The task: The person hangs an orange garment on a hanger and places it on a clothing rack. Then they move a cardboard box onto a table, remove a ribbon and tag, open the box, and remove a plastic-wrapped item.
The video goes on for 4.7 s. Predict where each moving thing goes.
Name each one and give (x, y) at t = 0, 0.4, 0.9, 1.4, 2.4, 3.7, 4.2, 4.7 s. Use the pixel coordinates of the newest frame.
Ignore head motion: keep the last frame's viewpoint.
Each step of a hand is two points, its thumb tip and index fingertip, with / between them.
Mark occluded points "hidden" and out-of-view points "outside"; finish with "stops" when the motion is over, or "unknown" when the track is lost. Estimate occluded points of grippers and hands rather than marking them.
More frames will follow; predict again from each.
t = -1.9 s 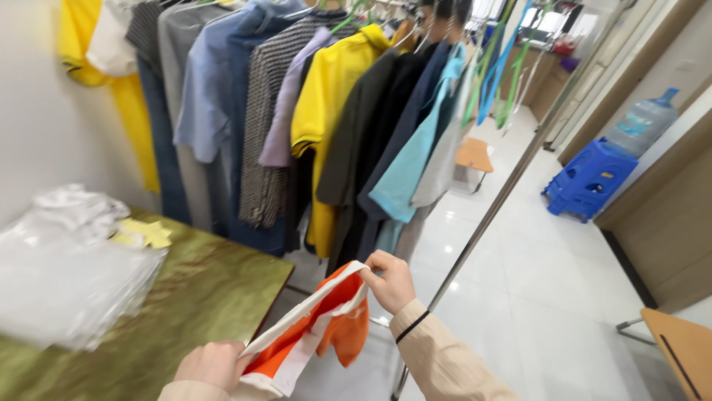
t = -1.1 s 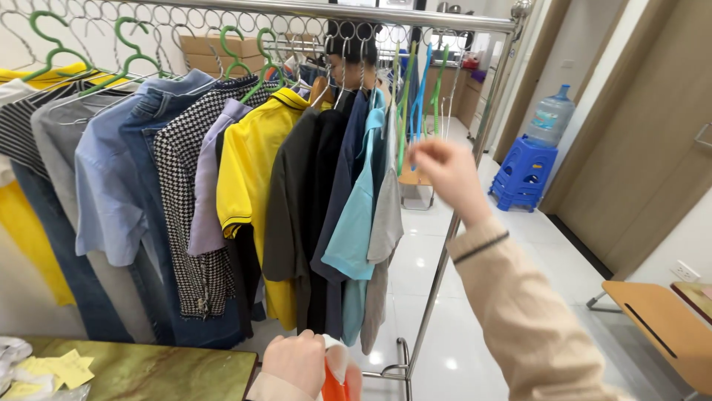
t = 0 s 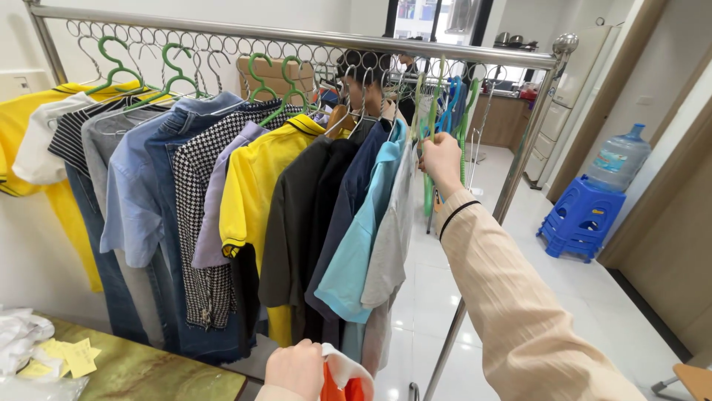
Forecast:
orange polo shirt with white collar: (343, 381) outside outside outside outside hidden outside outside
green plastic hanger: (431, 150) (440, 177) (411, 381) outside outside outside hidden hidden
left hand: (314, 358)/(313, 366) (304, 368)/(303, 375) outside outside outside unknown
right hand: (432, 143)/(423, 143) (439, 176)/(430, 164) (399, 397)/(398, 377) outside outside outside outside outside

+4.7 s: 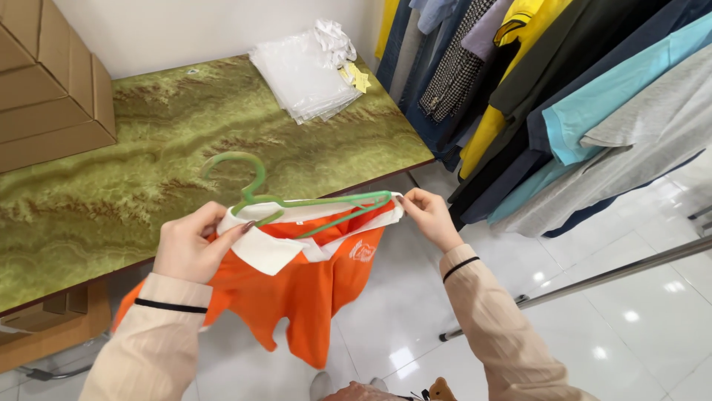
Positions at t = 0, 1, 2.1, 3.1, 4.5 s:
orange polo shirt with white collar: (291, 278) (337, 266) (398, 236) (660, 150) (585, 215)
green plastic hanger: (261, 212) (352, 204) (415, 183) outside outside
left hand: (243, 228)/(232, 225) (332, 218)/(324, 215) (396, 220)/(394, 222) outside/(703, 68) outside
right hand: (399, 199)/(398, 205) (400, 239)/(401, 231) (421, 234)/(419, 227) outside outside

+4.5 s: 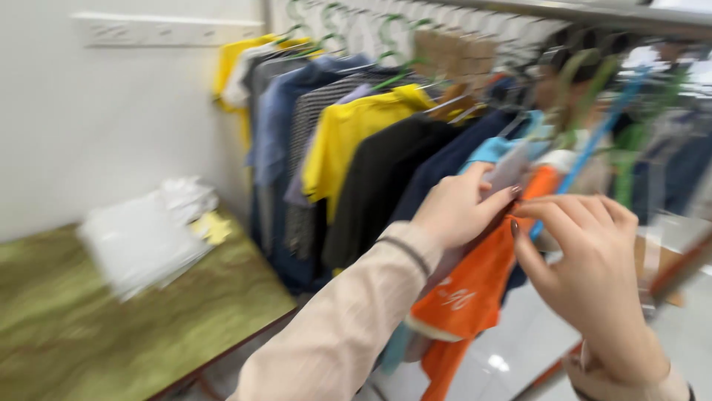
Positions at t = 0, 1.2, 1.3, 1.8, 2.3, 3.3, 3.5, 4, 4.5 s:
left hand: (515, 193)/(495, 171) outside outside outside outside outside outside outside outside
right hand: (525, 229)/(518, 222) outside outside outside outside outside outside outside outside

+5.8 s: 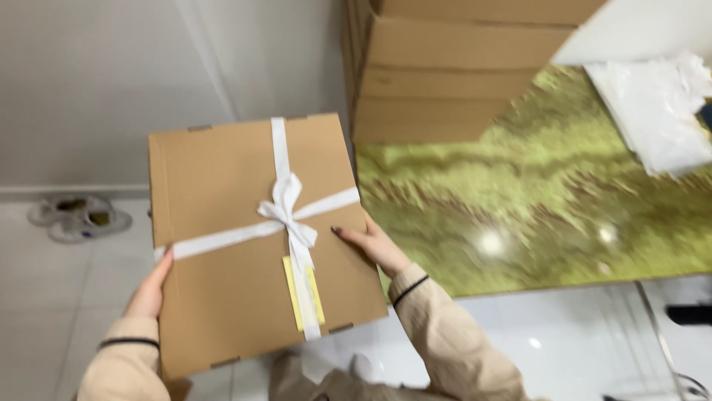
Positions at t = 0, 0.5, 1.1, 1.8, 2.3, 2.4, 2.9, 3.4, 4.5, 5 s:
flat brown cardboard box: (265, 239) (364, 263) (560, 255) (652, 229) (591, 173) (579, 170) (574, 165) stops
white ribbon: (286, 219) (386, 241) (592, 244) (674, 212) (608, 158) (598, 158) stops
yellow paper tag: (304, 292) (406, 320) (615, 322) outside (647, 197) (635, 194) (645, 194) (645, 194) (650, 194) (658, 186)
left hand: (183, 252)/(176, 242) (299, 267)/(279, 262) (507, 230)/(472, 208) (618, 210)/(574, 195) (544, 167)/(512, 161) (546, 161)/(510, 158) (593, 185)/(589, 180) (595, 194)/(591, 191) (645, 195)/(640, 164) (650, 186)/(637, 151)
right hand: (327, 233)/(340, 205) (434, 260)/(437, 228) (690, 275)/(678, 250) outside (691, 153)/(679, 148) (661, 158)/(655, 147) (635, 182)/(636, 173) (628, 183)/(626, 177) (637, 196)/(635, 184) (641, 182)/(643, 177)

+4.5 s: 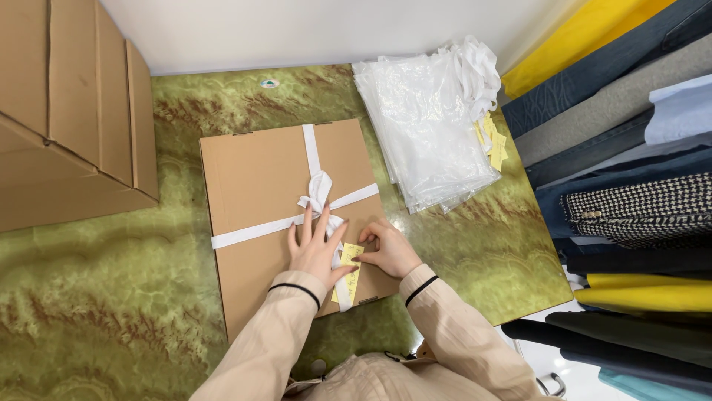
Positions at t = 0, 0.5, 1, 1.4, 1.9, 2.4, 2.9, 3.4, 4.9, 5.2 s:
yellow paper tag: (348, 272) (379, 247) (402, 236) (509, 168) (498, 145) stops
left hand: (351, 269)/(345, 223) (381, 241)/(360, 196) (385, 230)/(366, 193) (377, 208)/(362, 178) (380, 202)/(368, 172) (377, 209)/(364, 180) (329, 219)/(307, 191) (303, 235)/(278, 211) stops
right hand: (359, 260)/(362, 241) (375, 234)/(395, 218) (404, 219)/(406, 220) (519, 158)/(517, 156) (501, 133)/(501, 128) (493, 137)/(496, 131) (388, 206)/(383, 201) (313, 214)/(314, 201) (298, 176)/(314, 158) (313, 226)/(323, 226)

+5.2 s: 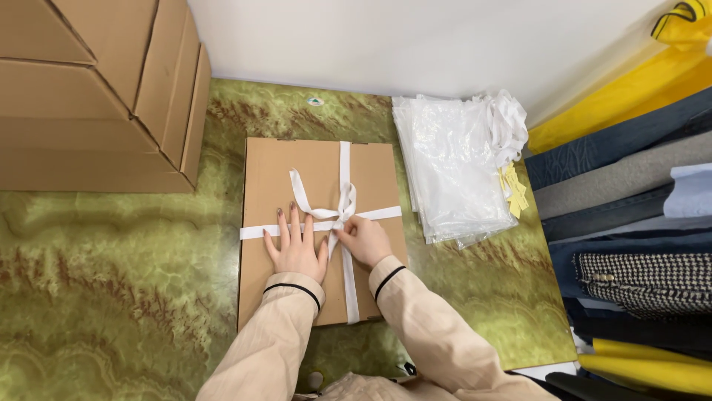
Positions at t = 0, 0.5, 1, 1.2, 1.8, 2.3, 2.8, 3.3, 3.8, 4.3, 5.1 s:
white ribbon: (343, 218) (345, 216) (336, 220) (344, 218) (347, 218) (351, 215) (350, 216) (349, 217) (352, 218) (356, 219) (364, 225)
left hand: (325, 242)/(310, 216) (325, 240)/(310, 213) (323, 242)/(308, 214) (322, 241)/(310, 213) (340, 223)/(339, 217) (344, 221)/(341, 220) (345, 221)/(343, 220) (348, 221)/(342, 221) (347, 219)/(344, 219) (347, 223)/(355, 213) (362, 229)/(356, 229)
right hand: (336, 234)/(345, 236) (350, 227)/(349, 234) (367, 158)/(360, 159) (356, 221)/(358, 216) (350, 229)/(354, 220) (357, 225)/(359, 218) (354, 225)/(354, 219) (352, 226)/(353, 225) (356, 227)/(357, 226) (362, 232)/(362, 231) (369, 236)/(370, 235)

